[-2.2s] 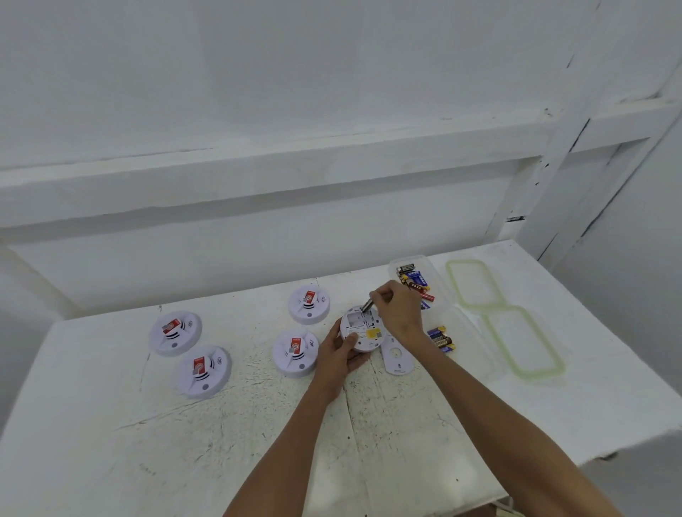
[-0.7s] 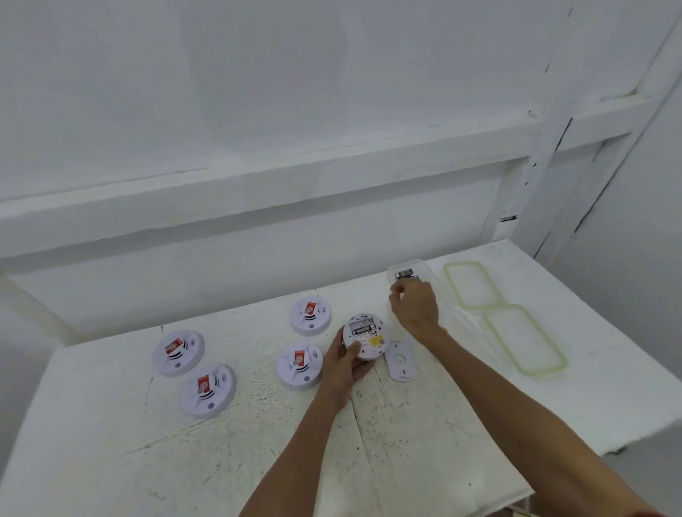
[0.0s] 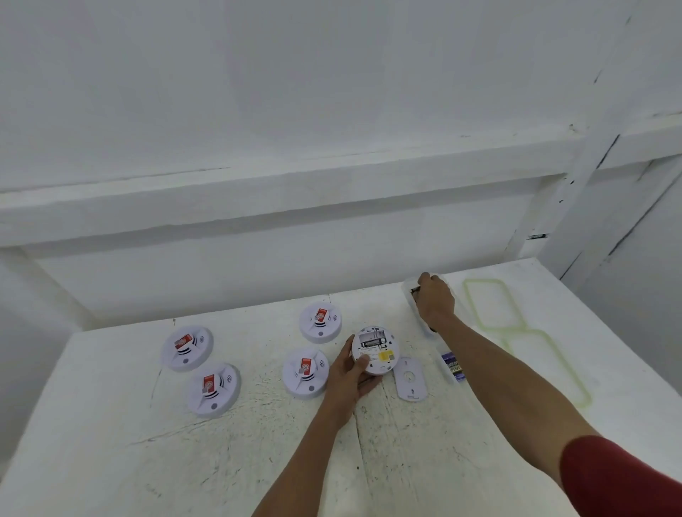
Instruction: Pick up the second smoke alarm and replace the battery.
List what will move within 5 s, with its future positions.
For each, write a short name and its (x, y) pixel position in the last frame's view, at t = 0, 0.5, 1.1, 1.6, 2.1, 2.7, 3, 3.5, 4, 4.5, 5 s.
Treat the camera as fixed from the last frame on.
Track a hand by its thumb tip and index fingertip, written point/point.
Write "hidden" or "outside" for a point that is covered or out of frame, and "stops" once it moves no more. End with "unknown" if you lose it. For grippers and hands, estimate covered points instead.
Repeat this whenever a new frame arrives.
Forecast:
white round smoke alarm: (376, 350) (376, 349) (374, 353) (373, 351) (373, 351) (376, 352) (376, 351) (376, 361) (372, 363) stops
white oval mounting plate: (410, 378) (410, 378) (410, 378) (410, 378) (410, 378) (407, 375) (405, 374) (399, 369) (377, 360) stops
black battery: (416, 290) (419, 293) (367, 335) (377, 336) (375, 335) (374, 339) (374, 339) (374, 339) hidden hidden hidden
left hand: (368, 357)/(361, 339) (368, 357)/(362, 339) (369, 358)/(363, 339) (368, 357)/(362, 338) (368, 358)/(361, 338) (370, 360)/(366, 341) (370, 361)/(364, 342) (370, 371)/(363, 347) (363, 378)/(359, 358) (361, 379)/(357, 358) (364, 363)/(354, 352)
right hand: (420, 296)/(425, 286) (427, 294)/(428, 279) (367, 332)/(360, 326) (360, 337)/(377, 315) (361, 336)/(376, 336) (395, 373)/(413, 352) (394, 387)/(420, 367) (385, 380)/(417, 356) (364, 374)/(388, 351) (362, 369)/(380, 348) (361, 385)/(388, 355)

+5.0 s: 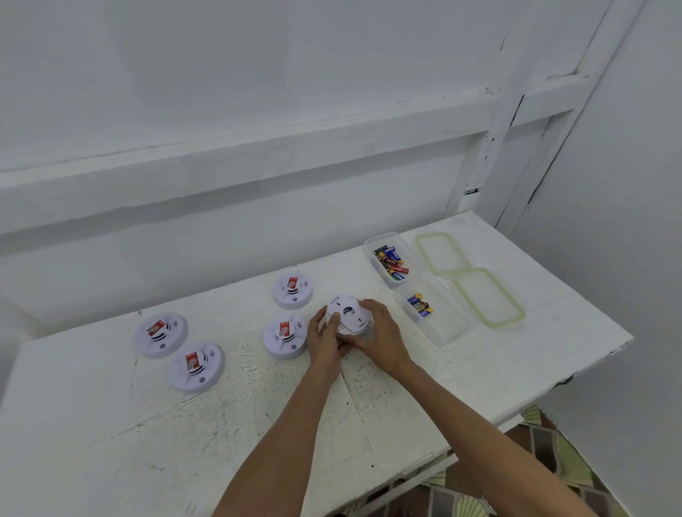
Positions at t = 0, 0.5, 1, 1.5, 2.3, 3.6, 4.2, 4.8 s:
white round smoke alarm: (347, 317) (348, 316) (349, 317) (349, 317) (367, 315) (365, 316) stops
left hand: (340, 315)/(329, 309) (338, 317)/(329, 310) (338, 312)/(329, 312) (331, 311)/(332, 313) (358, 322)/(343, 309) (365, 334)/(341, 305) (365, 336)/(339, 306) (346, 325)/(340, 308)
right hand: (340, 332)/(360, 304) (347, 335)/(362, 311) (347, 336)/(365, 315) (353, 337)/(364, 313) (383, 315)/(380, 312) (382, 316)/(377, 329) (381, 316)/(374, 324) (380, 313)/(374, 324)

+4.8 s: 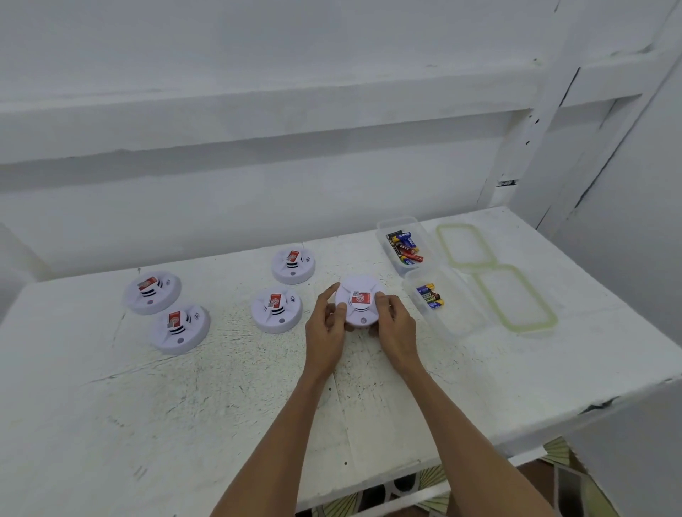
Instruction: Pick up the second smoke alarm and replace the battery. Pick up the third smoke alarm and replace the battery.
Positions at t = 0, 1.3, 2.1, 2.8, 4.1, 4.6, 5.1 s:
white round smoke alarm: (360, 300) (360, 303) (360, 303) (361, 303) (273, 246) (226, 276) (228, 278)
left hand: (340, 303)/(337, 284) (340, 305)/(335, 286) (340, 304)/(335, 286) (340, 304)/(335, 286) (245, 238)/(247, 228) (201, 272)/(204, 268) (205, 267)/(203, 258)
right hand: (381, 295)/(374, 308) (380, 296)/(374, 311) (380, 296)/(374, 311) (381, 297)/(374, 314) (282, 229)/(285, 249) (234, 264)/(237, 286) (248, 256)/(246, 266)

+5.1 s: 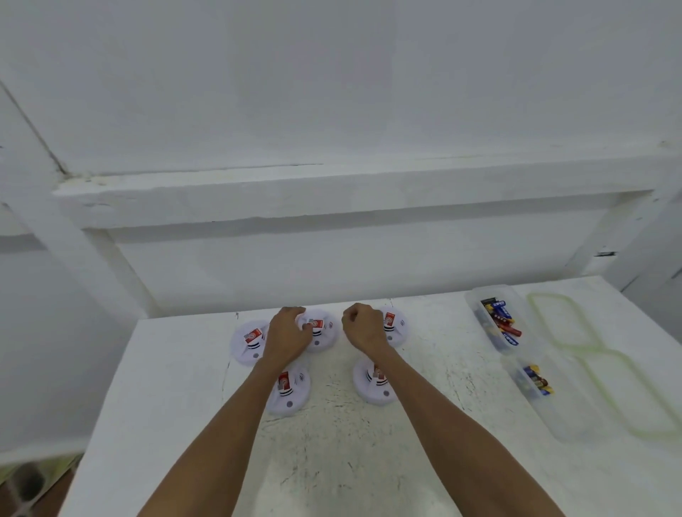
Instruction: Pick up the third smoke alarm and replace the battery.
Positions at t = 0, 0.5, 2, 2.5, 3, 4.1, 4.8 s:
white round smoke alarm: (391, 326) (385, 326) (447, 331) (449, 329) (448, 328) (451, 333) (439, 341)
left hand: (306, 325)/(301, 312) (355, 330)/(356, 310) (433, 324)/(438, 325) (432, 324)/(442, 324) (431, 323)/(439, 325) (437, 317)/(451, 327) (427, 319)/(444, 326)
right hand: (351, 319)/(348, 328) (393, 325)/(394, 316) (471, 325)/(473, 329) (444, 334)/(466, 317) (439, 334)/(464, 315) (441, 331)/(477, 321) (427, 341)/(459, 323)

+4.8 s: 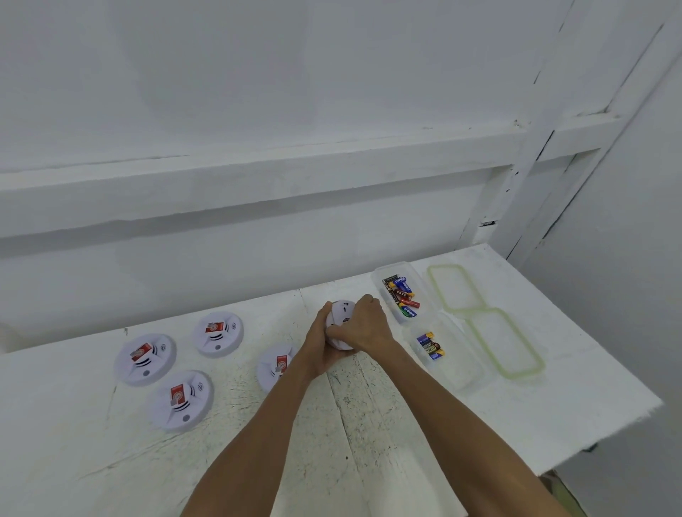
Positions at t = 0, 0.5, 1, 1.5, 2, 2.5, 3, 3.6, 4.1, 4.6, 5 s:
white round smoke alarm: (342, 324) (341, 328) (341, 331) (340, 330) (337, 329) (339, 330) (341, 331) (341, 330) (342, 330) (353, 336) (350, 338)
white oval mounting plate: (344, 319) (342, 325) (342, 331) (344, 329) (337, 326) (338, 327) (338, 328) (367, 326) (373, 336) (373, 340) (373, 343)
right hand: (325, 327)/(358, 305) (328, 337)/(358, 310) (326, 338)/(354, 318) (340, 341)/(358, 322) (328, 338)/(352, 327) (332, 339)/(352, 318) (335, 343)/(354, 321) (374, 326)/(382, 324) (373, 349)/(393, 329) (353, 322)/(364, 307) (342, 323)/(359, 318)

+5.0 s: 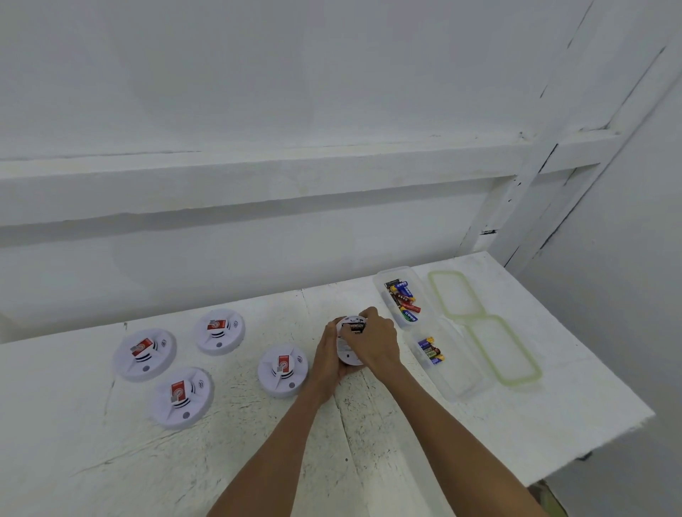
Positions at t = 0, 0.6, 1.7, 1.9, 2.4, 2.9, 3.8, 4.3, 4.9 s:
black and gold battery: (357, 325) hidden (443, 322) (448, 348) (441, 361) (440, 362) (439, 363) (439, 363) hidden
black and gold battery: (357, 332) (357, 332) (357, 332) (357, 332) (357, 332) (357, 332) (357, 332) (347, 329) (416, 309)
right hand: (345, 325)/(361, 320) (331, 322)/(345, 312) (436, 324)/(436, 320) (442, 350)/(445, 347) (444, 370)/(453, 370) (438, 336)/(441, 335) (369, 328)/(362, 336) (358, 315)/(360, 330) (410, 309)/(413, 306)

